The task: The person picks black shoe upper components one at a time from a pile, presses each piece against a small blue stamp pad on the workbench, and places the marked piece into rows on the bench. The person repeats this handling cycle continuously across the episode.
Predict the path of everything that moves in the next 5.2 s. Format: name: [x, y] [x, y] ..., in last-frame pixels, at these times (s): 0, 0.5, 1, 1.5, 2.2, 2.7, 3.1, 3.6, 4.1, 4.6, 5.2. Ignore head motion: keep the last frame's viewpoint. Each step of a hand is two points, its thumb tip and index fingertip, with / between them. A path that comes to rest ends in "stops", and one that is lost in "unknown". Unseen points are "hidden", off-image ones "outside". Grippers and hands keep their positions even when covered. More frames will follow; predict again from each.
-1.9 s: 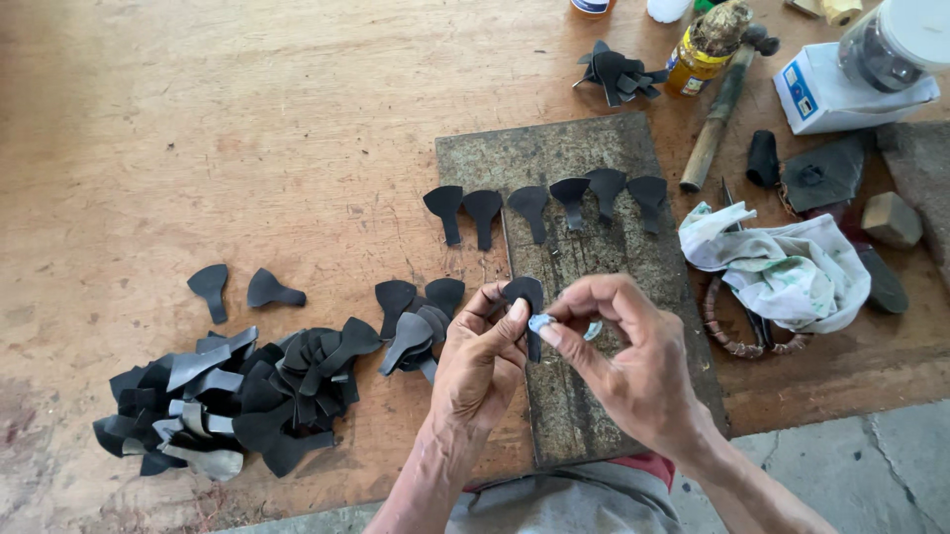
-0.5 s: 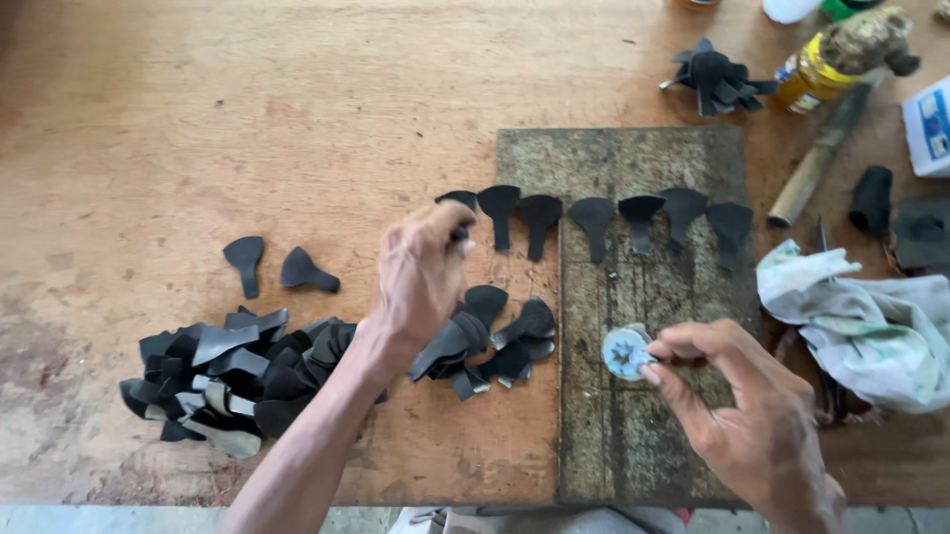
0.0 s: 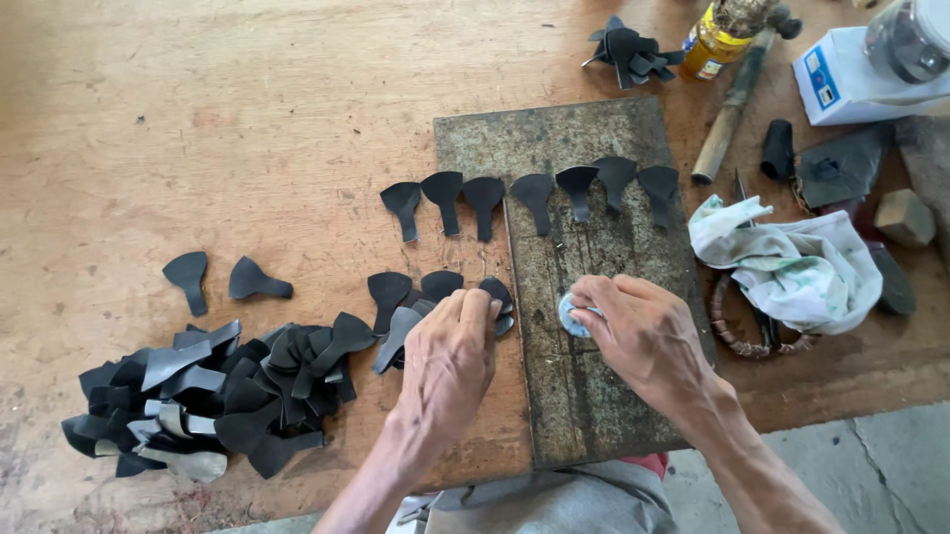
small blue dabbing pad: [576, 310] [586, 308] [575, 313] [582, 304] [574, 279] [567, 286] [566, 299] [556, 336] [554, 345] [554, 328] [561, 298]
black fan-shaped shoe piece: [496, 294] [503, 299] [509, 305] [517, 312] [549, 316] [549, 317] [544, 316] [539, 309] [534, 297] [528, 291] [533, 310]
left hand: [494, 308]/[483, 317] [499, 319]/[495, 263] [455, 311]/[472, 249] [499, 310]/[496, 292] [532, 330]/[536, 299] [533, 330]/[538, 296] [529, 325]/[535, 294] [522, 319]/[526, 288] [520, 309]/[518, 278] [519, 308]/[510, 268] [527, 315]/[522, 271]
right hand: [574, 315]/[581, 293] [590, 317]/[597, 293] [571, 320]/[577, 291] [584, 315]/[605, 281] [582, 288]/[610, 256] [579, 299]/[605, 272] [574, 313]/[603, 282] [568, 343]/[583, 312] [565, 352]/[578, 326] [563, 339]/[580, 314] [575, 311]/[597, 281]

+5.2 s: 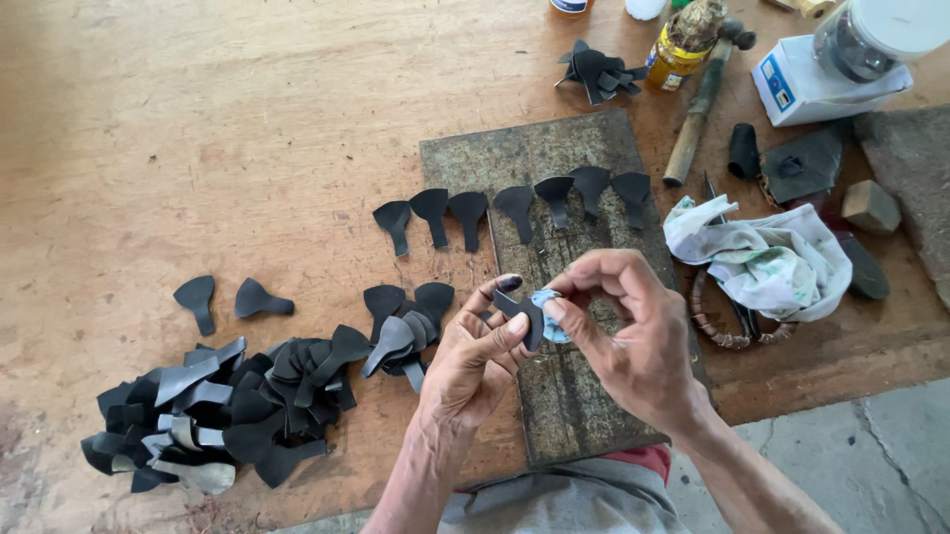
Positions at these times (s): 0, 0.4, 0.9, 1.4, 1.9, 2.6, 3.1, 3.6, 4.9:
small blue dabbing pad: [545, 300] [553, 307] [549, 310] [539, 327] [543, 318] [545, 309] [552, 314] [546, 318] [522, 350]
black fan-shaped shoe piece: [524, 316] [523, 310] [516, 306] [518, 314] [520, 317] [523, 312] [518, 308] [515, 304] [506, 291]
left hand: [517, 320]/[512, 280] [515, 313]/[510, 286] [504, 306]/[495, 293] [510, 312]/[509, 290] [512, 313]/[510, 299] [514, 313]/[507, 290] [510, 310]/[496, 284] [508, 306]/[495, 280] [502, 295]/[489, 267]
right hand: [558, 311]/[578, 282] [567, 317]/[588, 291] [561, 323]/[584, 298] [548, 338]/[570, 310] [551, 328]/[575, 293] [559, 319]/[585, 291] [561, 326]/[590, 295] [554, 322]/[576, 297] [534, 353]/[546, 327]

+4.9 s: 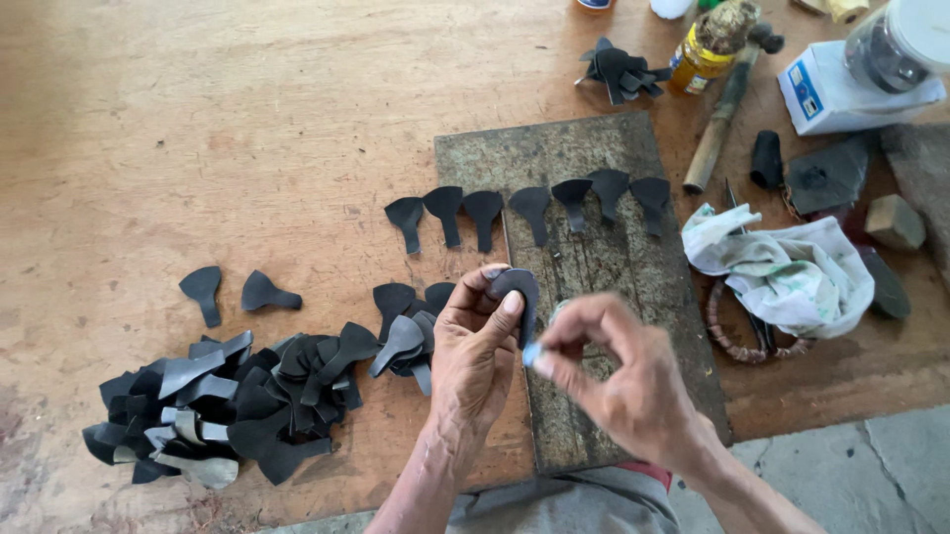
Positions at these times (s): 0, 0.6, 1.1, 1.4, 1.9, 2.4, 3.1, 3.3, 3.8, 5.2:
small blue dabbing pad: [533, 355] [566, 344] [599, 330] [600, 334] [602, 335] [595, 322] [581, 317] [581, 319] [574, 288] [541, 327]
black fan-shaped shoe piece: [520, 295] [373, 220] stops
black fan-shaped shoe piece: [401, 340] [401, 340] [401, 340] [401, 340] [401, 340] [440, 342] [467, 340] [508, 339] [544, 331] [532, 330]
left hand: [513, 297]/[500, 268] [369, 221]/[359, 200] [356, 281]/[378, 243] [440, 318]/[425, 270] [376, 327]/[365, 299] [442, 364]/[452, 317] [467, 358]/[458, 320] [503, 348]/[498, 318] [523, 341]/[527, 305] [518, 339]/[520, 302]
right hand: [544, 358]/[557, 333] [581, 350]/[590, 320] [610, 340]/[621, 313] [611, 345]/[621, 319] [615, 347]/[625, 321] [601, 334]/[603, 313] [588, 326]/[594, 308] [588, 331]/[612, 305] [584, 297]/[610, 275] [549, 336]/[573, 315]

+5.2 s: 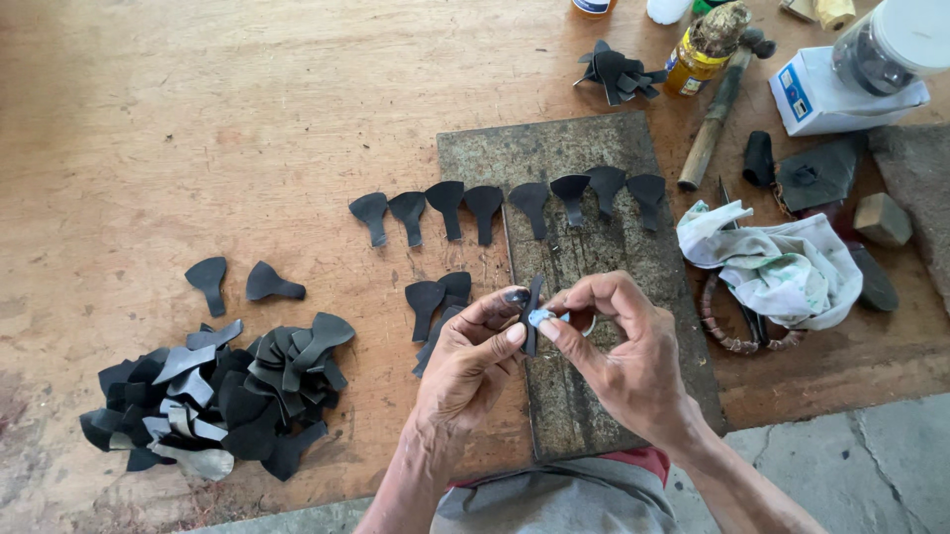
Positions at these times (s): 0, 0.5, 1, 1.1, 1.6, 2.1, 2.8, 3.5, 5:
small blue dabbing pad: [540, 317] [549, 335] [540, 343] [551, 314] [551, 314] [546, 300] [529, 338] [560, 304] [552, 319]
black fan-shaped shoe piece: [531, 314] [524, 311] [522, 305] [527, 304] [520, 315] [527, 319] [512, 298] [533, 317] [522, 301]
left hand: [517, 331]/[519, 295] [511, 325]/[511, 291] [509, 318]/[507, 283] [512, 322]/[510, 288] [519, 321]/[516, 269] [519, 323]/[522, 276] [505, 300]/[499, 278] [521, 313]/[521, 289] [512, 302]/[508, 280]
right hand: [548, 326]/[571, 306] [557, 342]/[577, 320] [551, 346]/[566, 326] [562, 323]/[584, 298] [561, 325]/[584, 297] [557, 309]/[581, 280] [537, 343]/[562, 317] [570, 318]/[597, 292] [562, 330]/[582, 305]

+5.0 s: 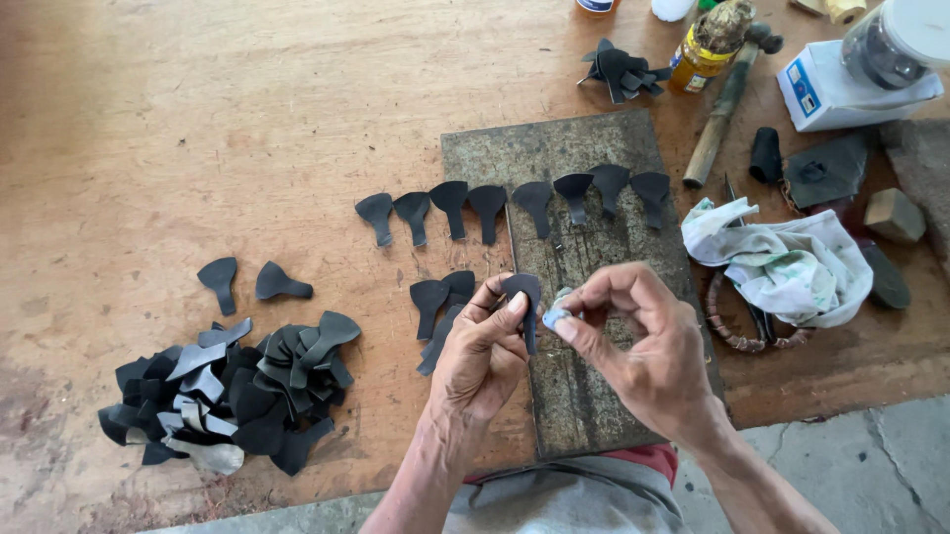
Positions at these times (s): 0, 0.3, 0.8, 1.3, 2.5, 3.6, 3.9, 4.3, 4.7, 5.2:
small blue dabbing pad: [555, 317] [542, 361] [565, 319] [577, 335] [571, 313] [544, 284] [553, 291] [550, 304] [537, 327] [543, 321]
black fan-shaped shoe piece: [525, 300] [520, 296] [525, 321] [351, 231] [344, 222] stops
black fan-shaped shoe piece: [429, 301] [429, 301] [429, 301] [429, 301] [383, 303] [528, 326] [530, 326] [525, 324] stops
left hand: [516, 300]/[513, 279] [510, 295]/[507, 276] [521, 315]/[513, 292] [348, 234]/[341, 220] [386, 316]/[381, 307] [514, 340]/[516, 308] [515, 338]/[517, 304] [511, 336]/[514, 301] stops
right hand: [565, 328]/[585, 303] [552, 370]/[564, 345] [574, 328]/[591, 298] [588, 337]/[597, 313] [575, 322]/[581, 308] [553, 294]/[574, 272] [562, 302]/[584, 278] [562, 311]/[580, 288] [546, 332]/[564, 302] [554, 330]/[574, 308]

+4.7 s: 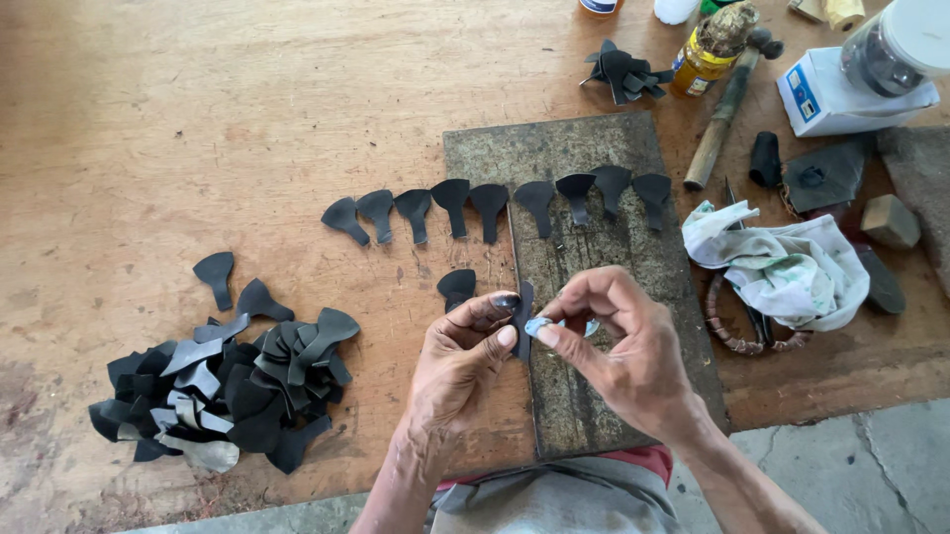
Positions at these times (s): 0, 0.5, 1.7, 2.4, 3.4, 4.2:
small blue dabbing pad: [537, 326] [544, 321] [541, 337] [544, 325] [549, 303] [544, 311]
left hand: [506, 331]/[509, 298] [509, 332]/[508, 300] [514, 325]/[513, 286] [507, 314]/[505, 282] [515, 317]/[511, 288] [511, 308]/[519, 292]
right hand: [546, 331]/[565, 302] [554, 329]/[575, 307] [552, 344]/[570, 324] [552, 331]/[570, 314] [559, 316]/[581, 294] [550, 322]/[573, 298]

